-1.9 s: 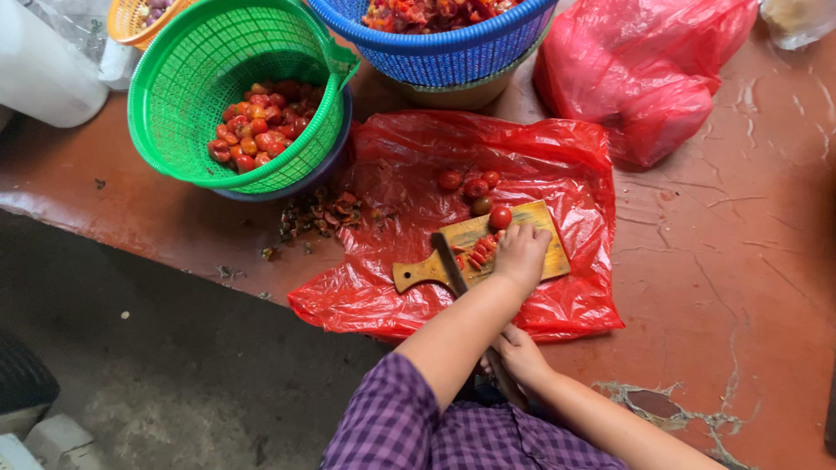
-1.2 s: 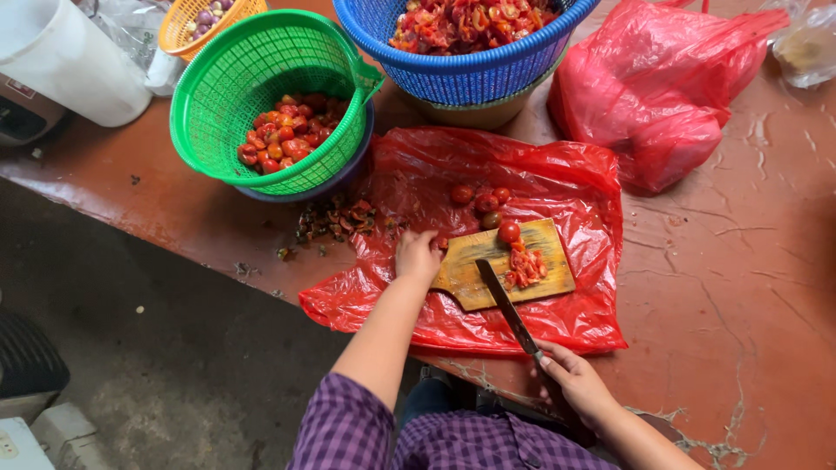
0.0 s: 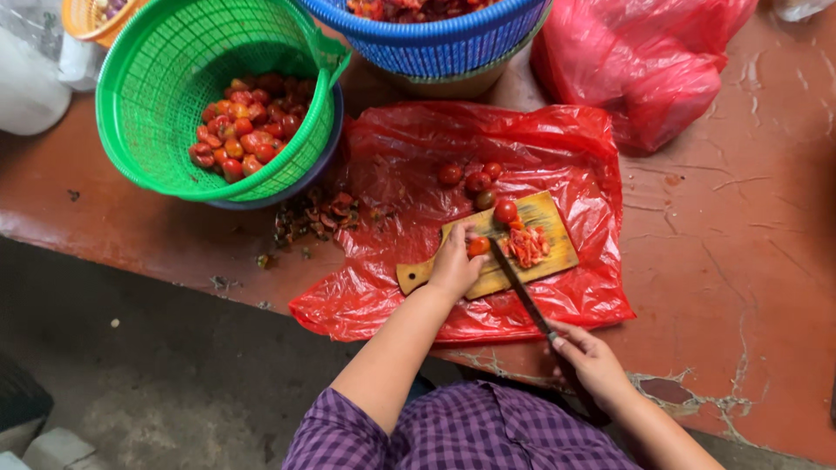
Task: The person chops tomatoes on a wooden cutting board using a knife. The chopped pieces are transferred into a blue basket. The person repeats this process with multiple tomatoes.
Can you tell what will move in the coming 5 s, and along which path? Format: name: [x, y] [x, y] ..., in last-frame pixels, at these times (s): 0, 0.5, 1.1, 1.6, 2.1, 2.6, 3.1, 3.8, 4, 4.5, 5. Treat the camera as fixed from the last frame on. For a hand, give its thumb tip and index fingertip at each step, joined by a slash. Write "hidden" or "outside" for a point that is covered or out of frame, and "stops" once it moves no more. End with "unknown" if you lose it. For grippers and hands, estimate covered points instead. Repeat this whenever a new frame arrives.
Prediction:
long dark knife: [543, 326] [547, 321] [543, 322] [529, 303] [540, 325] [522, 311] [543, 327] [516, 299] [546, 329] [540, 329] [558, 338]
small orange-red tomato: [478, 245] [479, 248] [473, 251] [475, 255] [474, 254] [471, 256] [471, 253] [471, 259] [472, 253] [470, 260] [467, 253]
left hand: [484, 256]/[474, 229] [485, 255]/[477, 239] [479, 259]/[471, 245] [482, 258]/[472, 248] stops
right hand: [557, 343]/[546, 322] [557, 339]/[548, 316] [553, 341]/[544, 318] [538, 322]/[529, 298] [552, 344]/[542, 322] [527, 324]/[519, 300] [555, 349]/[545, 324] [524, 314]/[516, 291] [560, 350]/[550, 326] [546, 342]/[537, 317] [571, 357]/[556, 335]

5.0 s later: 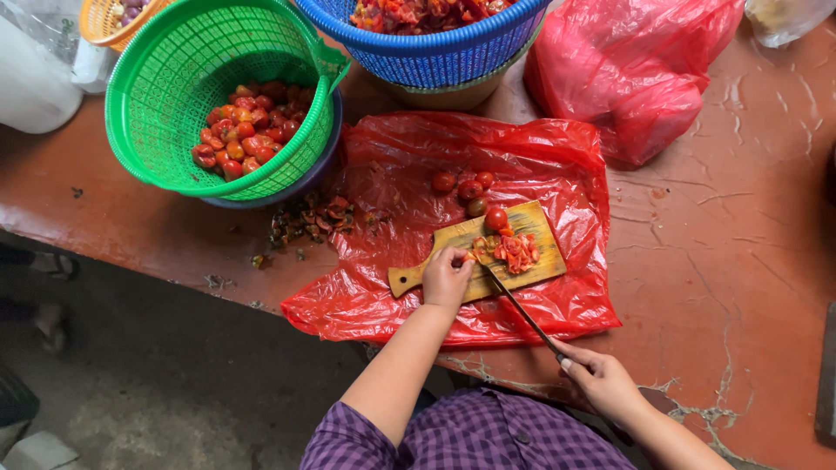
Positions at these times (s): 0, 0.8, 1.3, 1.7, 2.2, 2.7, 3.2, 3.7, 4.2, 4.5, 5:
long dark knife: [551, 346] [551, 347] [527, 319] [547, 342] [507, 333] [543, 329] [539, 318] [534, 320] [540, 321] [534, 319] [537, 326]
round red tomato: [496, 219] [496, 219] [496, 219] [496, 219] [504, 215] [495, 226] [478, 247] [466, 252] [472, 261] [472, 261] [473, 251]
left hand: [471, 262]/[463, 257] [470, 266]/[465, 258] [468, 268]/[463, 263] [468, 266]/[463, 262] [515, 220]/[494, 202] [485, 216]/[497, 213] [477, 252]/[477, 235] [480, 254]/[468, 245] [429, 210]/[432, 209] [433, 228]/[430, 209] [482, 260]/[473, 242]
right hand: [564, 365]/[550, 342] [562, 359]/[547, 337] [537, 331]/[524, 309] [556, 353]/[541, 329] [518, 344]/[506, 323] [553, 336]/[543, 314] [551, 331]/[542, 308] [546, 334]/[537, 312] [553, 334]/[545, 314] [546, 334]/[539, 313] [549, 345]/[539, 321]

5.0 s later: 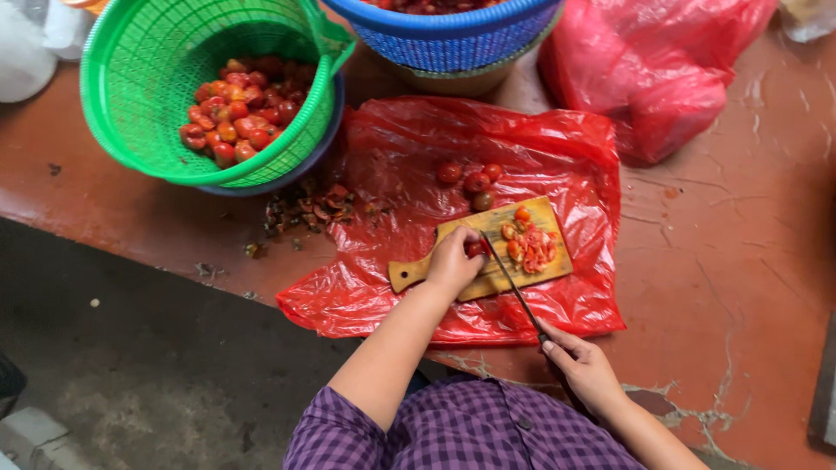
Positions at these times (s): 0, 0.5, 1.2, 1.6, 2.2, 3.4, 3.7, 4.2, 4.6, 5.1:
long dark knife: [536, 326] [522, 299] [533, 317] [534, 322] [516, 297] [508, 291] [543, 339] [516, 303] [540, 338] [517, 305]
right hand: [546, 347]/[537, 322] [526, 316]/[519, 291] [541, 337]/[534, 313] [540, 341]/[534, 316] [519, 309]/[513, 284] [511, 301]/[505, 279] [554, 361]/[548, 334] [522, 320]/[513, 294] [551, 358]/[542, 331] [524, 321]/[517, 294]

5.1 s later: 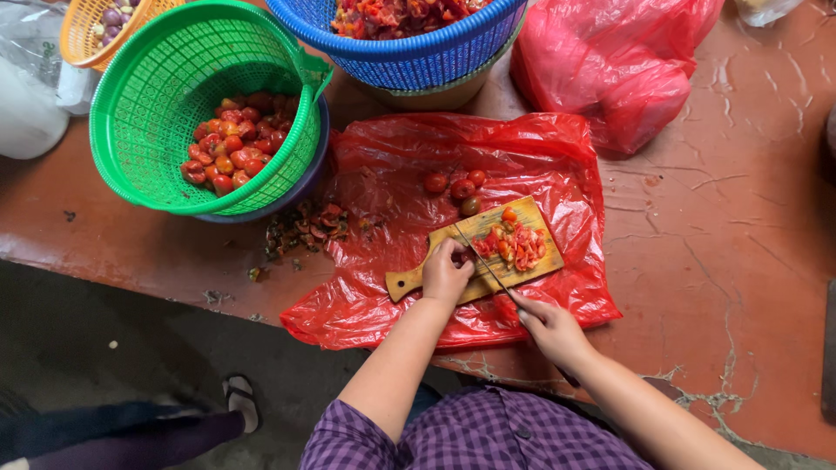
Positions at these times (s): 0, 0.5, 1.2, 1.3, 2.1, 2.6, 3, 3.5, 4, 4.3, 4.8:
long dark knife: [513, 302] [551, 344] [523, 316] [541, 337] [514, 311] [536, 332] [530, 329] [495, 289] [541, 335] [517, 311] [551, 342]
right hand: [521, 316]/[512, 291] [561, 361]/[549, 338] [530, 329]/[519, 305] [548, 351]/[537, 327] [521, 323]/[510, 301] [545, 347]/[533, 321] [540, 349]/[530, 324] [501, 299]/[492, 279] [548, 349]/[539, 328] [523, 325]/[514, 301] [562, 359]/[549, 338]

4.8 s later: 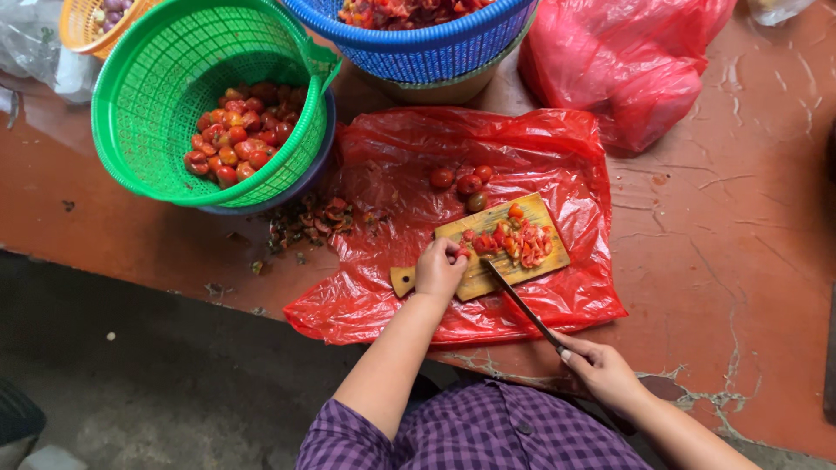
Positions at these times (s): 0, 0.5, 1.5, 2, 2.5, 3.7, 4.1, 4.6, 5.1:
long dark knife: [551, 339] [507, 297] [528, 321] [506, 317] [525, 318] [532, 312] [525, 313] [495, 273] [520, 306]
greenish-brown tomato: [475, 201] [475, 201] [475, 201] [475, 201] [475, 201] [467, 244] [466, 250] stops
left hand: [462, 256]/[455, 251] [465, 260]/[458, 254] [457, 260]/[452, 255] [447, 214]/[449, 209] [432, 214]/[432, 206] [481, 254]/[464, 235] [475, 256]/[463, 242] stops
right hand: [562, 356]/[549, 335] [518, 310]/[505, 289] [530, 328]/[520, 307] [516, 323]/[504, 302] [538, 330]/[526, 311] [539, 325]/[531, 302] [537, 337]/[530, 312] [501, 288]/[493, 265] [525, 322]/[518, 298]

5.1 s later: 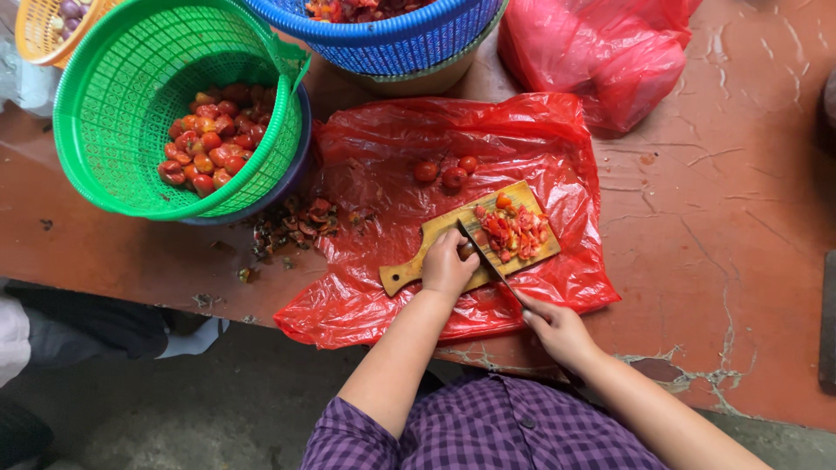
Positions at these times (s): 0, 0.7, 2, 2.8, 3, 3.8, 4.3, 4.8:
long dark knife: [520, 302] [518, 301] [499, 278] [540, 323] [537, 323] [504, 287] [538, 324] [501, 274]
right hand: [525, 318]/[517, 294] [526, 320]/[519, 294] [506, 297]/[497, 273] [545, 334]/[534, 308] [544, 338]/[534, 311] [515, 304]/[506, 281] [546, 340]/[534, 314] [511, 289]/[498, 267]

